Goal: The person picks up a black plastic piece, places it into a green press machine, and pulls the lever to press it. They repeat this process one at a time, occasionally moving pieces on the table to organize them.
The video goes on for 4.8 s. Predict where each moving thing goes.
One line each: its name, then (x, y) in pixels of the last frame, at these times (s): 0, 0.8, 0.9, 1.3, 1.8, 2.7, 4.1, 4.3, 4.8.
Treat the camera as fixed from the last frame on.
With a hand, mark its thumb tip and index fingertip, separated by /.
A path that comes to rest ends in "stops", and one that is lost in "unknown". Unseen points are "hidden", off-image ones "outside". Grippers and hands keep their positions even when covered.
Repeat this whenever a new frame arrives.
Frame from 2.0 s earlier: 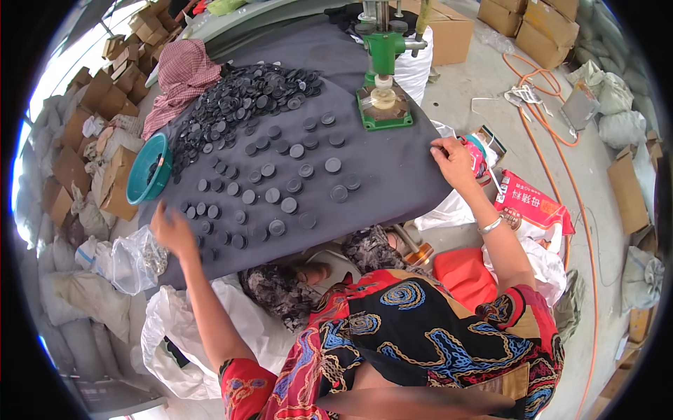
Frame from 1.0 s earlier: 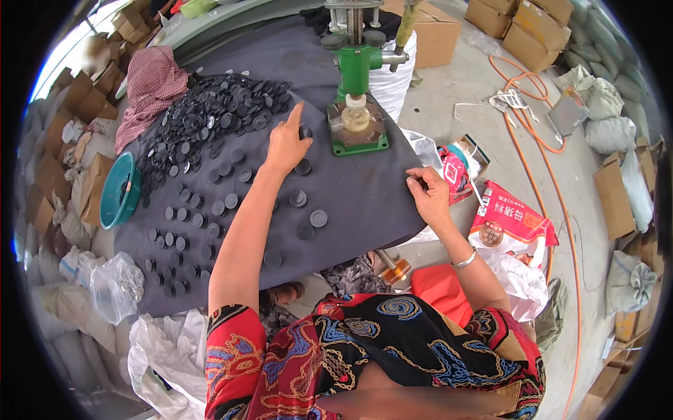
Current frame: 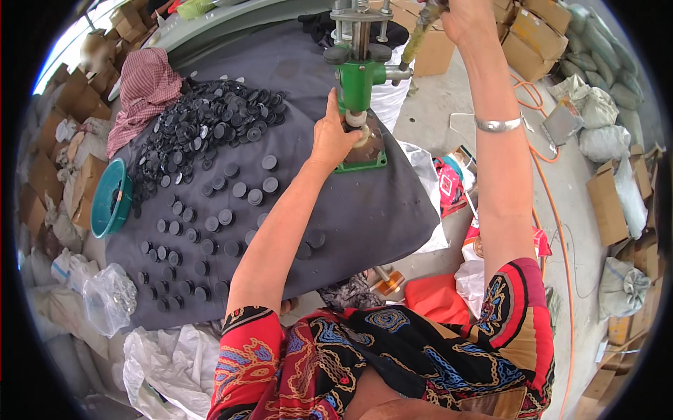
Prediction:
black plastic disc: (269, 162) (269, 162) (269, 162) (271, 160) (341, 130) hidden hidden hidden hidden
black plastic disc: (270, 185) (270, 185) (270, 185) (270, 185) (270, 185) (270, 185) (346, 128) (349, 126) hidden
left hand: (361, 134)/(332, 89) (263, 131)/(261, 111) (264, 152)/(265, 133) (271, 170)/(272, 143) (339, 138)/(334, 97) (342, 132)/(323, 94) (346, 134)/(339, 103) (354, 133)/(341, 99) (332, 132)/(321, 98)
right hand: outside (444, 163)/(433, 161) (445, 155)/(433, 151) outside outside (444, 159)/(433, 153) outside outside (446, 158)/(431, 152)

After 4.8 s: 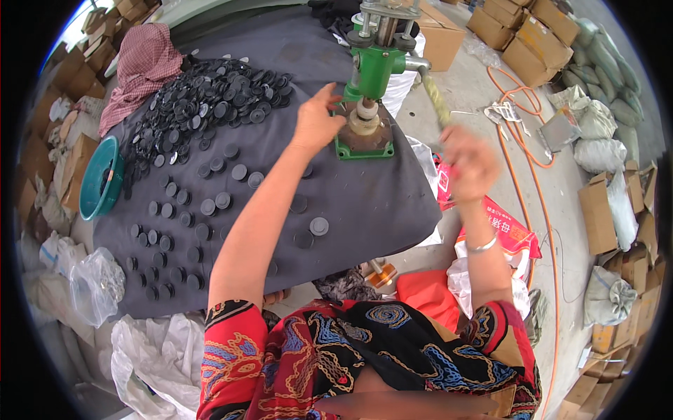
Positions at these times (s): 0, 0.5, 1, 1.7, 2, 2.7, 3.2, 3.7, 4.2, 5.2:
green hand press with red-knobbed lever: (374, 73) (371, 71) (374, 71) (375, 74) (374, 74) (372, 74) (370, 74) (380, 77) (394, 85) (402, 99)
black plastic disc: (306, 170) (304, 166) (305, 165) (360, 115) (362, 114) (364, 120) hidden hidden hidden hidden
left hand: (341, 118)/(332, 83) (306, 177)/(310, 151) (302, 177)/(310, 151) (359, 122)/(352, 83) (368, 123)/(351, 86) (372, 130)/(352, 85) (326, 126)/(321, 101) (306, 130)/(305, 115) (310, 128)/(306, 115) (308, 125)/(307, 114)
right hand: (464, 152)/(450, 146) (487, 49)/(464, 38) outside outside outside (459, 159)/(451, 154) (500, 142)/(488, 120) (359, 75)/(356, 70) (345, 58)/(351, 71) (351, 82)/(360, 85)

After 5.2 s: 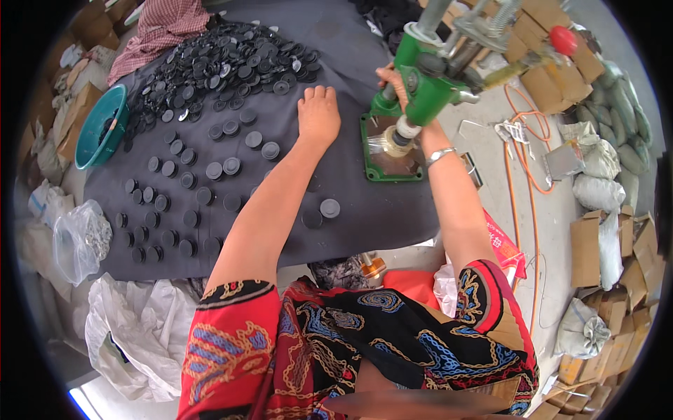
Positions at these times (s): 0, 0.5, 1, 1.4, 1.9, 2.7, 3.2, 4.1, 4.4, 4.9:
green hand press with red-knobbed lever: (429, 98) (418, 86) (385, 76) (362, 75) (391, 82) (401, 85) (408, 88) stops
black plastic disc: hidden (315, 176) (297, 173) (282, 176) (329, 139) (384, 127) (387, 124) hidden hidden hidden
black plastic disc: (330, 208) (330, 208) (330, 208) (330, 208) (330, 208) hidden hidden (324, 205) (367, 161) (396, 132)
left hand: (329, 104)/(329, 94) (308, 173)/(315, 150) (291, 186)/(301, 161) (283, 187)/(285, 165) (335, 152)/(328, 133) (387, 139)/(380, 118) (394, 139)/(387, 115) (319, 210)/(322, 189) (365, 163)/(364, 135) (392, 138)/(381, 98)
right hand: (383, 71)/(390, 76) (452, 146)/(449, 140) (407, 187)/(418, 174) (397, 187)/(409, 168) (403, 186)/(414, 167) (571, 72)/(560, 54) (550, 16)/outside (559, 129)/(553, 100) (558, 33)/(545, 21) (557, 35)/(544, 21)

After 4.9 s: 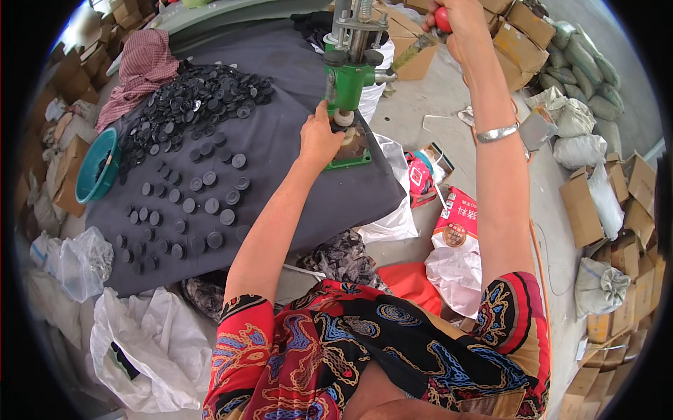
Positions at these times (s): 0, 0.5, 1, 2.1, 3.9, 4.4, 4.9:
black plastic disc: hidden hidden (275, 208) (338, 126) hidden hidden hidden
black plastic disc: (243, 236) (243, 236) (243, 236) (243, 236) (296, 176) (338, 129) (332, 130)
left hand: (340, 134)/(324, 102) (327, 132)/(311, 101) (275, 217)/(276, 194) (342, 133)/(325, 105) (303, 184)/(289, 155) (344, 135)/(326, 101) (341, 134)/(319, 105)
right hand: outside (440, 138)/(427, 121) (456, 61)/(440, 45) (454, 30)/(440, 17) (447, 10)/(434, 0) (450, 12)/(439, 3) (449, 85)/(436, 69)

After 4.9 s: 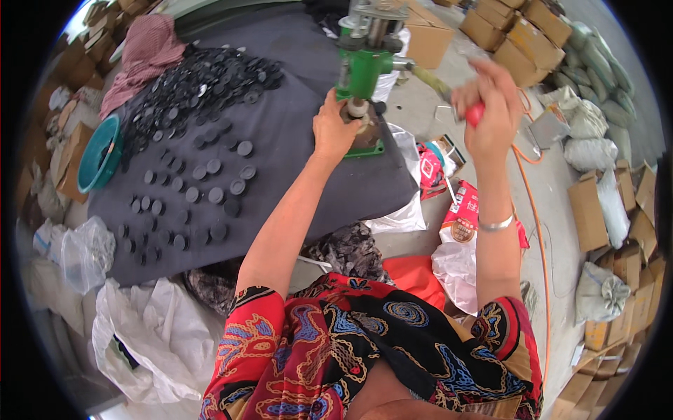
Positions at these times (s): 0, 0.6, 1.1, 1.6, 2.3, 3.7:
black plastic disc: (248, 173) (259, 167) (281, 152) (357, 115) hidden hidden
black plastic disc: (245, 148) (245, 148) (245, 148) (245, 148) hidden (360, 113)
left hand: (359, 122)/(338, 90) (262, 176)/(256, 165) (287, 159)/(279, 141) (361, 120)/(347, 92) (287, 130)/(281, 115) (364, 120)/(349, 90)
right hand: (481, 81)/(467, 63) (493, 62)/(479, 45) (492, 20)/(480, 6) (494, 21)/(481, 5) (464, 141)/(458, 130) (491, 19)/(476, 4)

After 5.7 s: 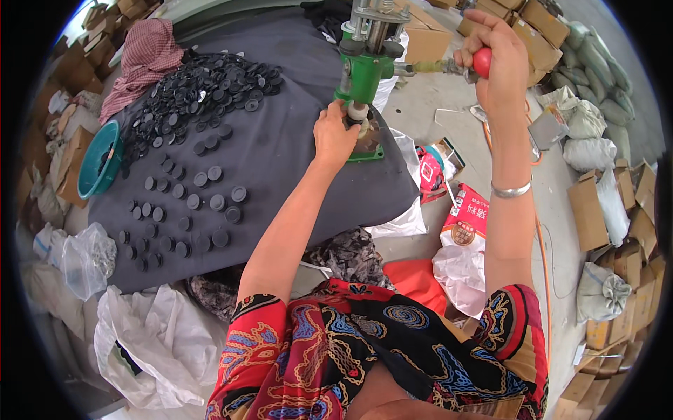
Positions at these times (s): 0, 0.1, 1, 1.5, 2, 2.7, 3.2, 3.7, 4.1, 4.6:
green hand press with red-knobbed lever: (365, 80) (363, 81) (354, 71) (359, 72) (364, 80) (360, 80) (361, 79) (366, 77) (364, 79) (361, 80)
black plastic disc: (239, 194) (239, 194) hidden hidden (337, 122) (348, 121) hidden hidden hidden hidden
black plastic disc: (232, 214) (232, 214) (232, 214) (232, 214) (232, 214) (232, 214) (252, 200) (272, 187) (287, 176) (347, 119)
left hand: (356, 127)/(342, 102) (355, 128)/(340, 103) (249, 197)/(246, 193) (298, 170)/(294, 163) (340, 130)/(327, 99) (358, 126)/(335, 96) (261, 186)/(253, 165) (269, 200)/(268, 188) (292, 183)/(287, 161) (353, 128)/(334, 95)
right hand: (481, 32)/(466, 16) (482, 54)/(466, 37) (478, 42)/(469, 24) (475, 15)/(466, 16) (488, 17)/(478, 5) (480, 64)/(464, 50) (473, 112)/(462, 100) (481, 39)/(465, 23) (474, 5)/outside (473, 6)/outside

